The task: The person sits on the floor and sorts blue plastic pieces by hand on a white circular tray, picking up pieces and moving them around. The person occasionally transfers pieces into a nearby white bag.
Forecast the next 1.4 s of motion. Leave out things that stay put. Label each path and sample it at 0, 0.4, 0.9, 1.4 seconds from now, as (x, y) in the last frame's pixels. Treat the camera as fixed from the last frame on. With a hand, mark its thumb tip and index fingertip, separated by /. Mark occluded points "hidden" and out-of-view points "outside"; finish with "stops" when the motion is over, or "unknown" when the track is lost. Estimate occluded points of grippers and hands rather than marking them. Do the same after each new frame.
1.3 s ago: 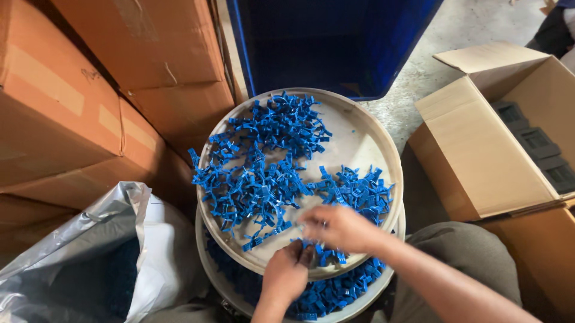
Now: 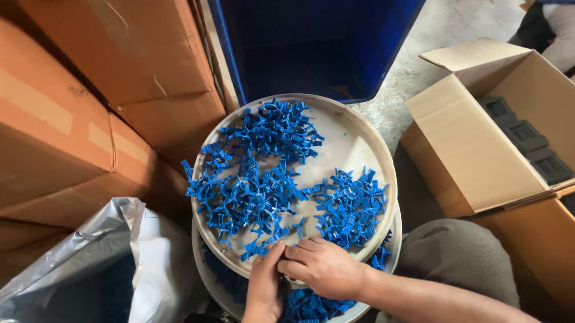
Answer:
small pile of blue plastic pieces: (350, 207) (350, 207) (337, 228) (323, 240)
left hand: (279, 242)/(286, 244) (285, 256)/(286, 250) (268, 247)/(277, 240) (277, 248)/(285, 246)
right hand: (300, 278)/(284, 269) (313, 269)/(307, 263) (302, 210)/(301, 185) (313, 209)/(318, 202)

